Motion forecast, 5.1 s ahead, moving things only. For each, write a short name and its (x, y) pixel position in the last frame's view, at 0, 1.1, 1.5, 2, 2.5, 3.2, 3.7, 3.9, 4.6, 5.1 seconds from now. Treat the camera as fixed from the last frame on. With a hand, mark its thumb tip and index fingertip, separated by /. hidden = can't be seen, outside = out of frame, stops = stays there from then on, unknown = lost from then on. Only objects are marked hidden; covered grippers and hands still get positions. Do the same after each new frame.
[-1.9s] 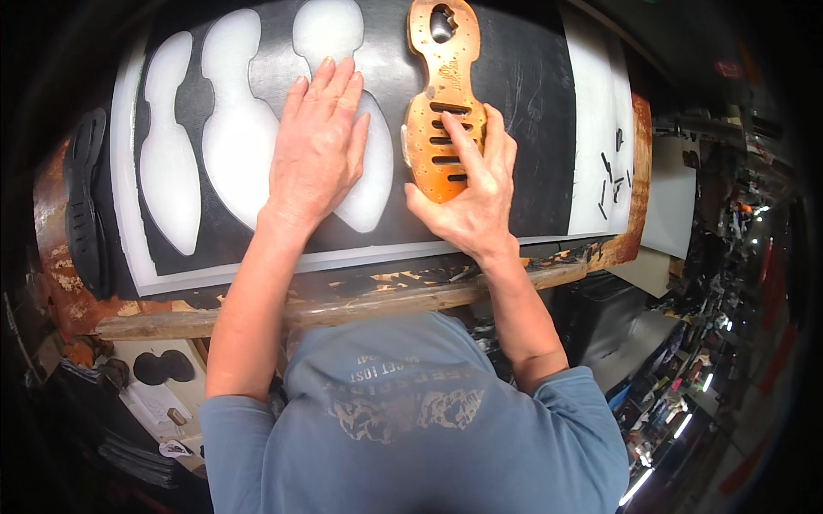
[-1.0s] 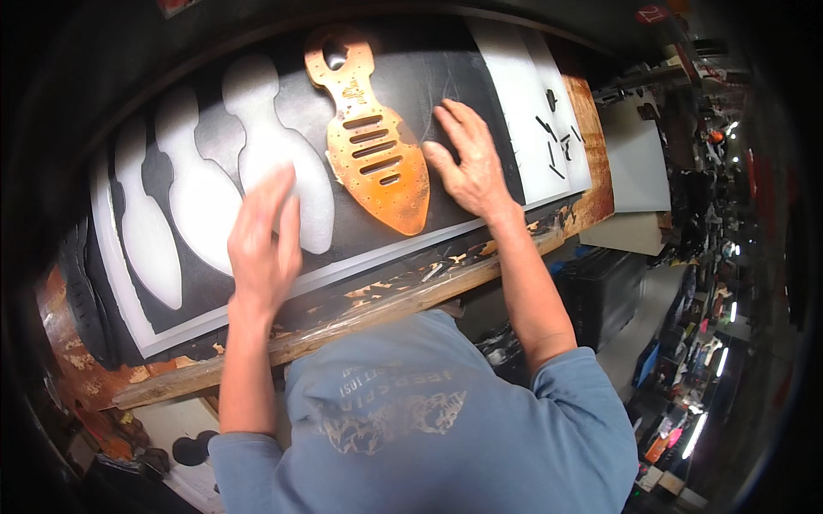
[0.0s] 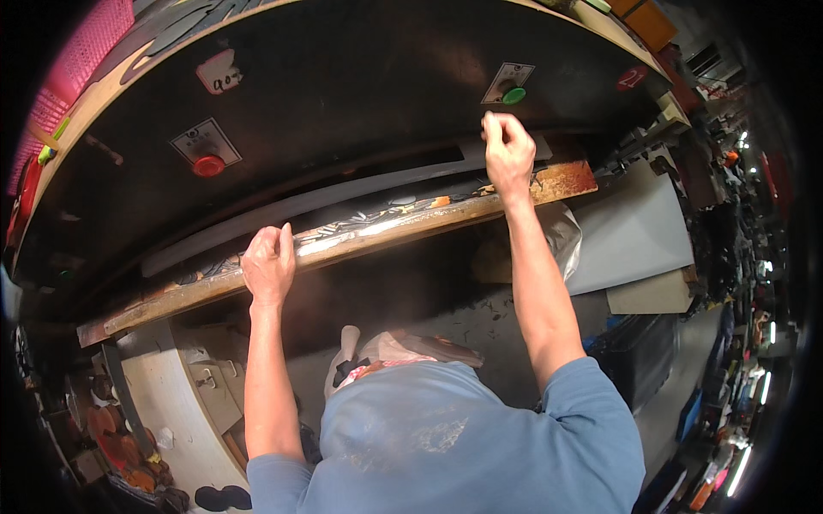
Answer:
orange sole-shaped cutting die: (336, 141) (336, 141) (336, 141) (336, 141) (326, 126) (407, 122) (412, 127) (425, 119) (409, 119) (391, 108)
black slotted rubber sole piece: hidden hidden hidden hidden hidden (389, 102) (323, 120) (304, 119) (112, 231) (115, 223)
wooden sliding press table with white cutting board: (373, 234) (369, 238) (358, 236) (352, 228) (327, 214) stops
left hand: (286, 226)/(279, 242) (289, 228)/(279, 246) (292, 245)/(284, 255) (292, 242)/(285, 247) (299, 131)/(305, 105) (378, 162)/(360, 114) (278, 155)/(292, 161) (255, 167)/(264, 164) (97, 267)/(88, 268) (137, 196)/(131, 189)
right hand: (485, 118)/(485, 124) (462, 177)/(460, 184) (408, 171)/(419, 143) (418, 124)/(436, 109) (320, 155)/(330, 111) (399, 121)/(404, 106) (420, 123)/(410, 115) (420, 129)/(421, 109) (395, 157)/(405, 115) (384, 142)/(395, 99)

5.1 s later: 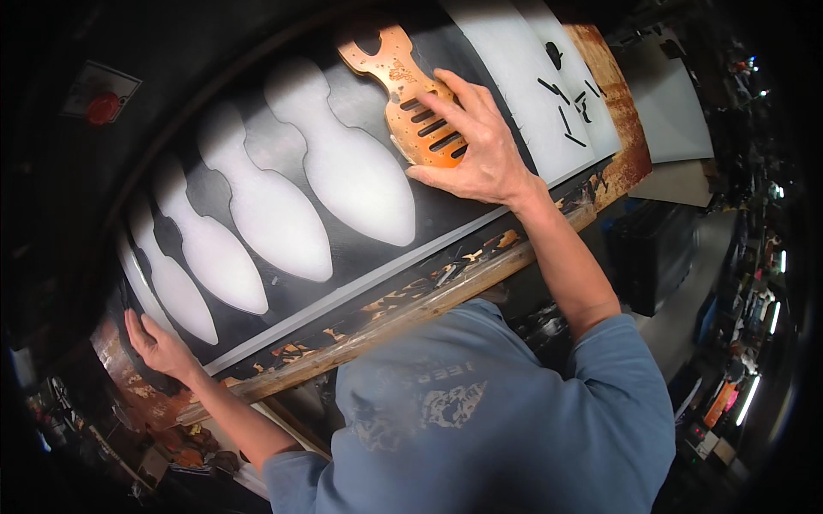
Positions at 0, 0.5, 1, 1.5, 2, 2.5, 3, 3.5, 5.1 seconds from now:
orange sole-shaped cutting die: (414, 100) (413, 106) (439, 140) (439, 140) (439, 140) (439, 140) (422, 102) (425, 93) (500, 74)
wooden sliding press table with white cutting board: (392, 321) (414, 306) (423, 276) (420, 241) (407, 232) (408, 238) (411, 281) (420, 292) (420, 292)
left hand: (143, 319)/(131, 311) (371, 311)/(372, 310) (356, 301)/(354, 306) (342, 290)/(334, 302) (350, 290)/(338, 302) (364, 294)/(352, 307) (383, 307)/(374, 317) (385, 132)/(373, 98) (366, 138)/(357, 103)
right hand: (423, 169)/(425, 99) (435, 180)/(456, 118) (545, 127)/(545, 122) (540, 183)/(540, 184) (509, 198)/(512, 201) (516, 194)/(517, 199) (428, 169)/(450, 91) (442, 170)/(443, 94) (496, 122)/(528, 66)

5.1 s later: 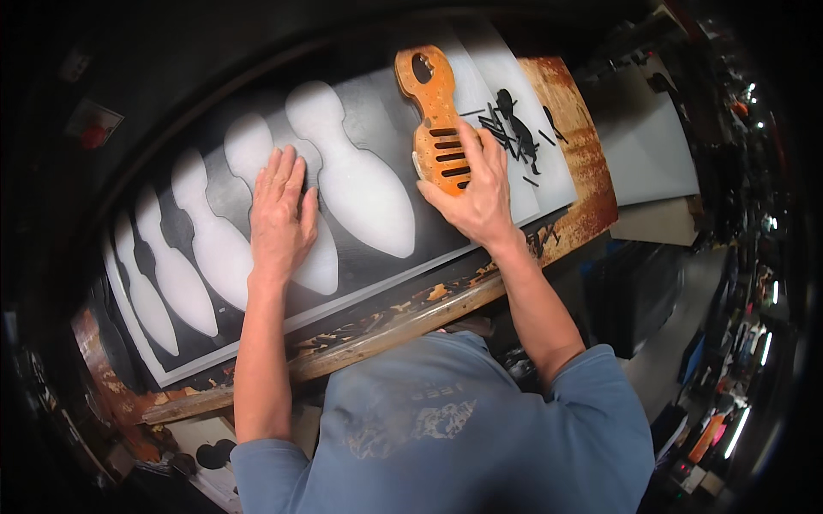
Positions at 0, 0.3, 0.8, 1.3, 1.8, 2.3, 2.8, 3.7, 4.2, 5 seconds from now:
orange sole-shaped cutting die: (440, 126) (444, 134) (440, 125) (434, 166) (368, 194) (358, 162) (367, 154) (364, 157) (478, 103) (476, 106)
large black rubber sheet: (312, 167) (312, 167) (312, 167) (312, 167) (312, 167) (312, 167) (312, 167) (312, 167) (294, 161) (282, 223)
black slotted rubber sole piece: hidden hidden hidden (419, 179) (339, 219) (219, 245) (111, 329) (113, 338) stops
left hand: (307, 191)/(300, 158) (305, 190)/(299, 157) (308, 189)/(300, 156) (330, 195)/(297, 147) (306, 267)/(321, 252) (209, 303)/(197, 288) (123, 359)/(114, 362) (303, 311)/(288, 293) (300, 316)/(273, 278) (348, 417)/(334, 391)
right hand: (429, 178)/(471, 116) (456, 139)/(461, 119) (425, 200)/(455, 127) (449, 219)/(425, 156) (389, 226)/(358, 194) (363, 244)/(366, 178) (380, 231)/(379, 167) (370, 240)/(378, 167) (467, 160)/(487, 107) (465, 154)/(487, 101)

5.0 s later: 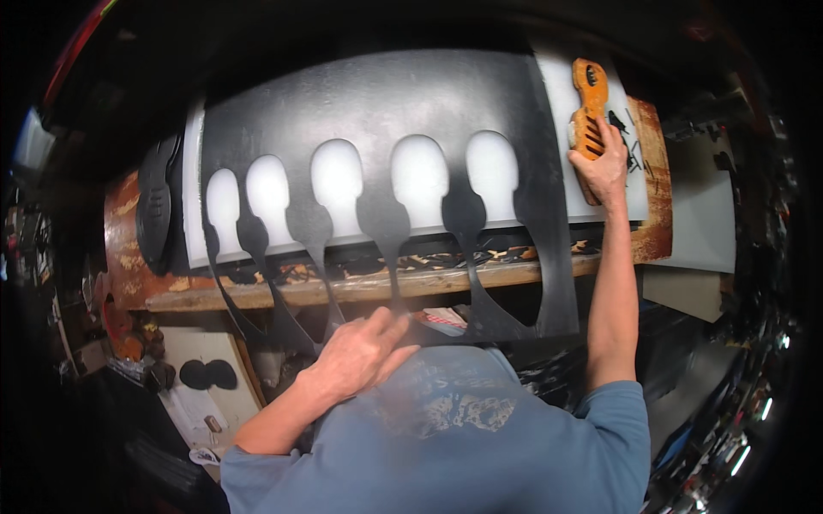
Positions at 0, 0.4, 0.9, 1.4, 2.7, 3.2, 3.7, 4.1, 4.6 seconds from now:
orange sole-shaped cutting die: (589, 118) (595, 118) (596, 116) (608, 121) (272, 138) (237, 140) (241, 152) (239, 148) (233, 175)
large black rubber sheet: (379, 161) (368, 180) (366, 178) (350, 169) (376, 178) stops
wooden sliding press table with white cutting board: (418, 280) (418, 280) (418, 280) (418, 280) (418, 280) (418, 280) (418, 280) (418, 280) (385, 271)
left hand: (407, 351)/(402, 320) (412, 384)/(398, 386) (421, 328)/(414, 311) (229, 207)/(210, 196) (218, 212)/(210, 226) (216, 210)/(206, 224) (221, 209)/(206, 180) (219, 211)/(209, 182) (268, 272)/(265, 275)
right hand: (572, 153)/(598, 117) (578, 148)/(599, 114) (581, 151)/(600, 116) (597, 146)/(611, 120) (258, 210)/(260, 145) (225, 195)/(222, 145) (256, 239)/(228, 167) (245, 239)/(233, 166) (331, 165)/(340, 144)

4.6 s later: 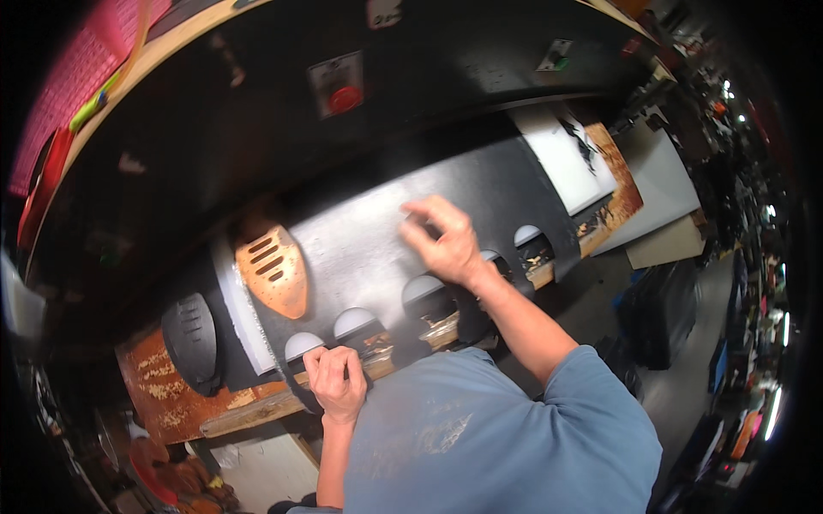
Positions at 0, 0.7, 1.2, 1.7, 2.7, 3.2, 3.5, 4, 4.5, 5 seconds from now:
orange sole-shaped cutting die: (267, 260) (267, 260) (267, 260) (267, 260) (277, 230) (314, 206) (331, 213) (341, 236) (369, 226) (373, 224)
black slotted rubber sole piece: hidden hidden hidden hidden hidden (303, 219) (316, 221) (292, 290) (274, 289) (198, 307)
wooden sliding press table with white cutting board: (431, 332) (469, 292) (431, 319) (391, 344) (344, 352) stops
left hand: (350, 353)/(351, 356) (320, 334)/(320, 344) (328, 331)/(328, 346) (345, 334)/(341, 346) (284, 303)/(260, 271) (323, 286)/(278, 263) (362, 280)/(343, 248) (265, 335)/(275, 327) (260, 327)/(262, 309) (189, 326)/(176, 311)
right hand: (402, 228)/(404, 209) (558, 186)/(549, 201) (510, 228)/(523, 239) (538, 210)/(535, 228) (298, 297)/(284, 231) (362, 248)/(340, 191) (371, 254)/(352, 209) (404, 278)/(363, 230) (410, 298)/(379, 241) (402, 295)/(386, 236)

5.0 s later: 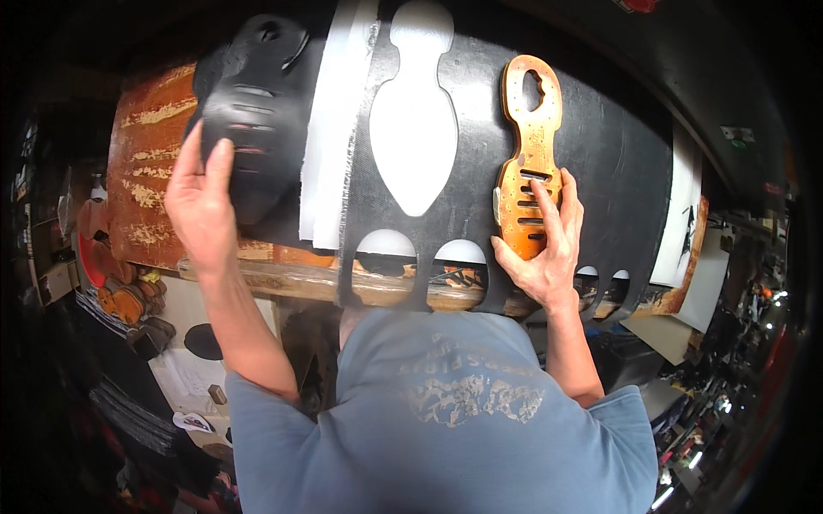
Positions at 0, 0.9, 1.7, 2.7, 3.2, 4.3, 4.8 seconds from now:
orange sole-shaped cutting die: (531, 159) (529, 158) (503, 118) (488, 187) (488, 187) (488, 187) (503, 124)
black slotted rubber sole piece: (255, 116) (222, 131) (210, 139) stops
wooden sliding press table with white cutting board: (444, 296) (444, 296) (444, 296) (507, 300) (519, 319) (502, 301) (451, 298)
left hand: (231, 140)/(219, 111) (184, 149)/(163, 130) (437, 201)/(423, 155) (416, 261)/(410, 271) (405, 245)/(396, 256) (428, 272)/(414, 282) (448, 115)/(469, 85)
right hand: (500, 241)/(535, 182) (499, 244)/(526, 185) (475, 193)/(499, 133) (589, 213)/(613, 205) (661, 273)/(648, 271) (626, 266)/(609, 275) (465, 180)/(507, 118)

